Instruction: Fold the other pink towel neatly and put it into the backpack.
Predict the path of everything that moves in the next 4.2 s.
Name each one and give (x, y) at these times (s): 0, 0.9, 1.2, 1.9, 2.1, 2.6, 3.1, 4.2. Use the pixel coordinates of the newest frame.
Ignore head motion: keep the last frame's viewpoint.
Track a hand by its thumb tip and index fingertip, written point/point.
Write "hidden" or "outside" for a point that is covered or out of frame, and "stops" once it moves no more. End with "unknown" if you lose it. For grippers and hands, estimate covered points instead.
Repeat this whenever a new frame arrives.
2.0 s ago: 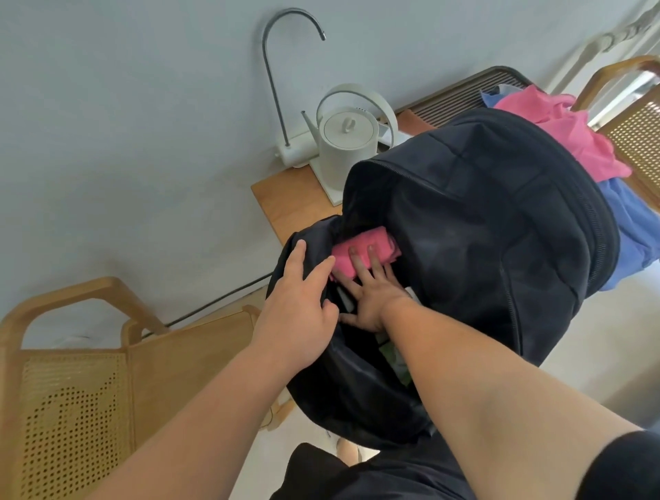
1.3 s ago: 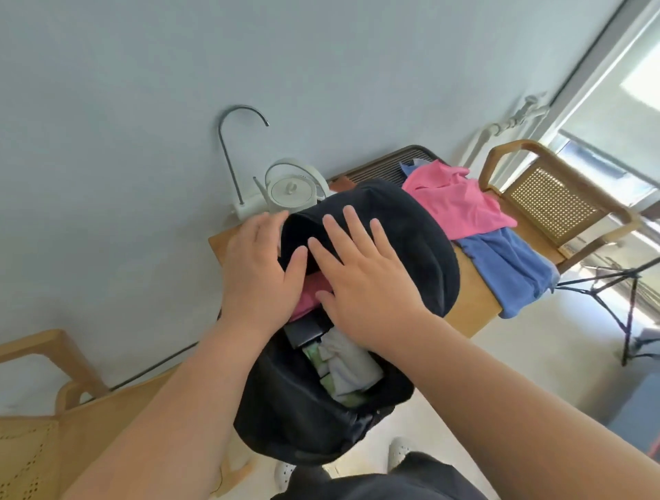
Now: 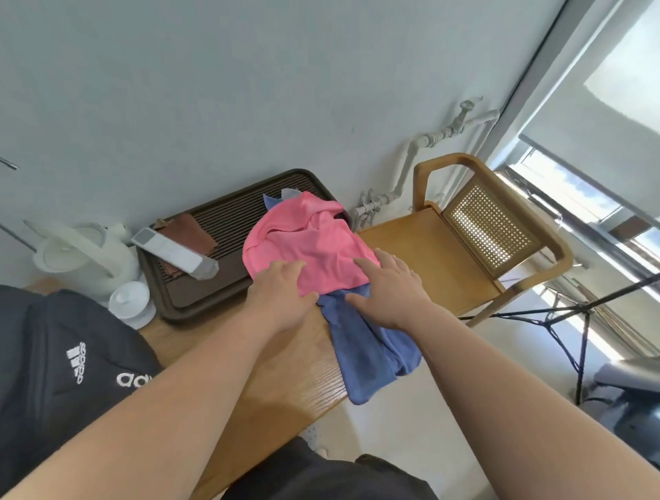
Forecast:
pink towel: (306, 242) (312, 234) (327, 224) (366, 251) (364, 287) (357, 374) (368, 369) (348, 309)
left hand: (314, 293)/(300, 263) (342, 266)/(319, 235) (361, 246)/(349, 210) (354, 221)/(336, 239) (341, 245)/(312, 262) (309, 340)/(298, 355) (325, 364)/(325, 372) (310, 286)/(289, 272)
right hand: (346, 294)/(354, 255) (358, 261)/(357, 264) (381, 233)/(370, 235) (390, 231)/(391, 228) (377, 205)/(389, 203) (397, 340)/(414, 309) (421, 316)/(404, 314) (370, 261)/(379, 245)

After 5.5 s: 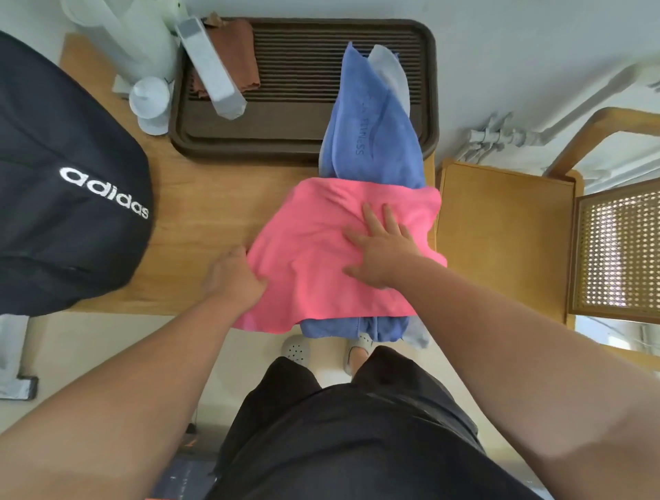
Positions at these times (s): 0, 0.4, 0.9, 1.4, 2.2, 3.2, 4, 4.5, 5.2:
pink towel: (338, 253) (334, 253) (329, 256) (315, 246) (313, 246) (302, 231) (300, 253) (297, 251) (298, 227)
left hand: (264, 278)/(246, 261) (238, 282)/(235, 274) (199, 271)/(200, 281) (196, 280)/(193, 285) (223, 232)/(227, 234) (157, 140)/(177, 142) (210, 238)/(201, 232) (209, 201)/(212, 184) (217, 261)/(192, 236)
right hand: (345, 266)/(345, 221) (353, 273)/(344, 224) (350, 274)/(344, 227) (282, 248)/(290, 222) (268, 238)/(250, 239) (199, 268)/(205, 270) (278, 224)/(285, 209) (294, 198)/(285, 193) (241, 224)/(236, 200)

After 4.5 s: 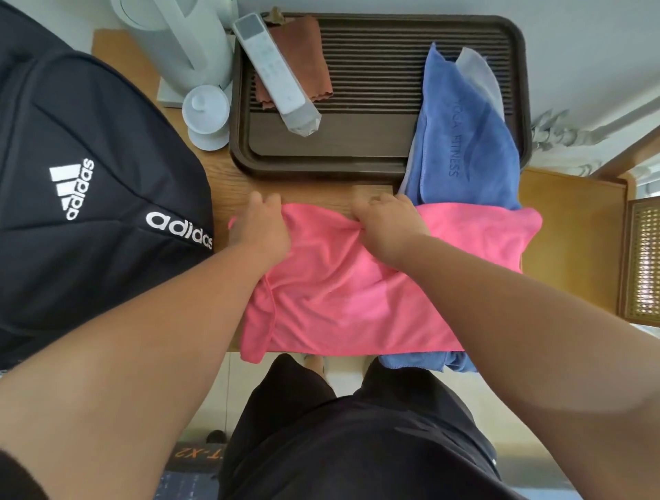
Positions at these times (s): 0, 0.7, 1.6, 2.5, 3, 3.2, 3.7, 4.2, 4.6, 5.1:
pink towel: (376, 280) (379, 256) (365, 263) (351, 286) (348, 293) (380, 293) (419, 284) (424, 285) (412, 278) (392, 281)
left hand: (277, 227)/(276, 205) (289, 293)/(261, 266) (244, 327)/(228, 332) (229, 327)/(218, 344) (239, 337)/(223, 354) (306, 350)/(293, 363) (396, 350)/(393, 348) (434, 355)/(406, 352) (325, 314)/(305, 315) (314, 327)/(304, 338)
right hand: (373, 223)/(360, 216) (316, 253)/(306, 225) (242, 225)/(258, 231) (277, 209)/(273, 201) (277, 198)/(272, 190) (336, 206)/(324, 191) (433, 212)/(434, 170) (431, 232)/(430, 221) (343, 247)/(335, 221) (326, 227)/(322, 205)

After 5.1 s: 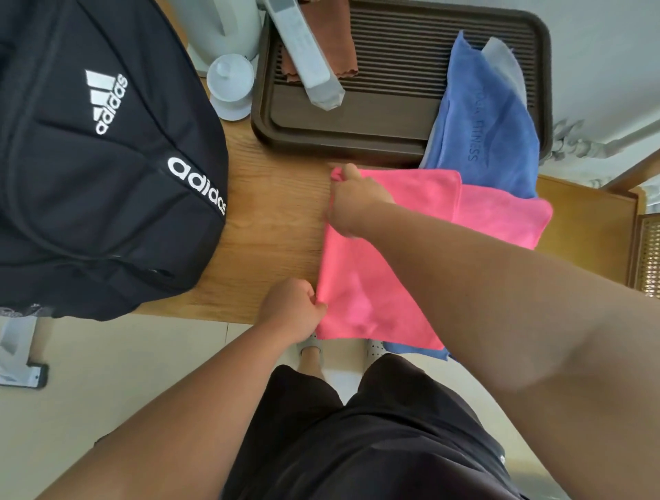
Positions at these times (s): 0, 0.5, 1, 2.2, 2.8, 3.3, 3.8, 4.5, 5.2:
pink towel: (402, 263) (346, 255) (355, 256) (358, 253) (358, 257) (399, 267) (386, 266) (395, 264) (381, 262)
left hand: (320, 304)/(310, 313) (244, 292)/(246, 284) (358, 313)/(344, 308) (348, 333)/(350, 321) (341, 317)/(340, 320) (414, 327)/(415, 331) (429, 334)/(424, 341) (454, 338)/(441, 344) (351, 211)/(338, 174)
right hand: (340, 205)/(337, 184) (269, 210)/(269, 170) (412, 238)/(431, 213) (374, 238)/(380, 214) (371, 208)/(372, 200) (460, 176)/(443, 191) (471, 237)/(458, 222) (470, 236)/(466, 235) (476, 197)/(464, 181)

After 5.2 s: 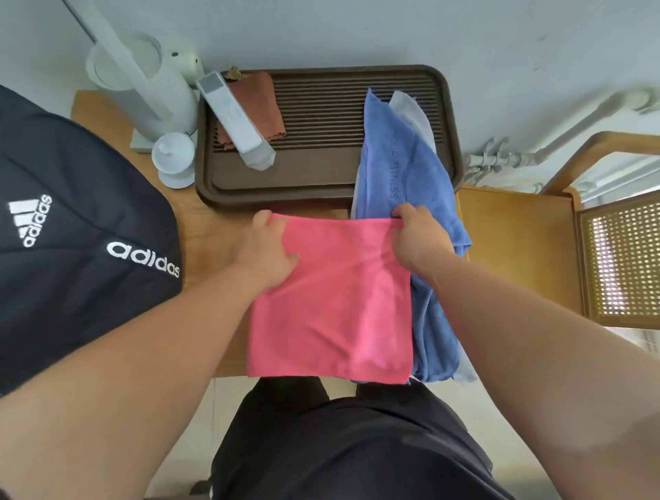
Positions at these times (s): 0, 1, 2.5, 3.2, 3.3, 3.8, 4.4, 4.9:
pink towel: (332, 297) (332, 309) (327, 288) (326, 305) stops
left hand: (297, 254)/(282, 222) (269, 250)/(276, 248) (247, 232)/(245, 241) (239, 334)/(244, 338) (243, 335)/(248, 340) (294, 313)/(277, 267) (268, 299)/(237, 275) (264, 306)/(253, 294)
right hand: (404, 227)/(395, 214) (399, 244)/(412, 246) (400, 250)/(399, 252) (399, 345)/(394, 344) (401, 348)/(393, 345) (323, 302)/(317, 274) (296, 328)/(317, 268) (294, 316)/(317, 269)

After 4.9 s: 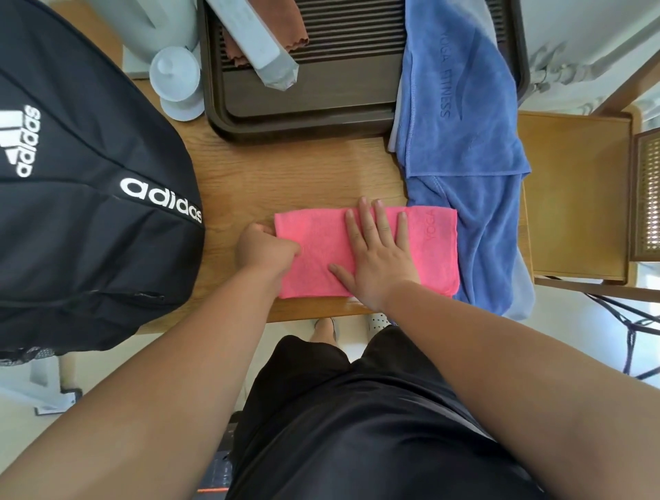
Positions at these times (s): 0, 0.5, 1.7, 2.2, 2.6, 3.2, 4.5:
pink towel: (366, 253) (397, 254) (420, 251) (405, 251) (408, 258) (328, 246) (328, 235)
left hand: (297, 252)/(283, 239) (365, 242)/(364, 215) (446, 278)/(394, 211) (385, 254)/(348, 239) (385, 273)/(374, 269) (299, 235)/(289, 213) (314, 266)/(307, 219)
right hand: (331, 261)/(352, 209) (406, 250)/(406, 236) (442, 267)/(436, 239) (431, 264)/(422, 227) (409, 226)/(395, 206) (350, 234)/(352, 220) (358, 245)/(343, 222)

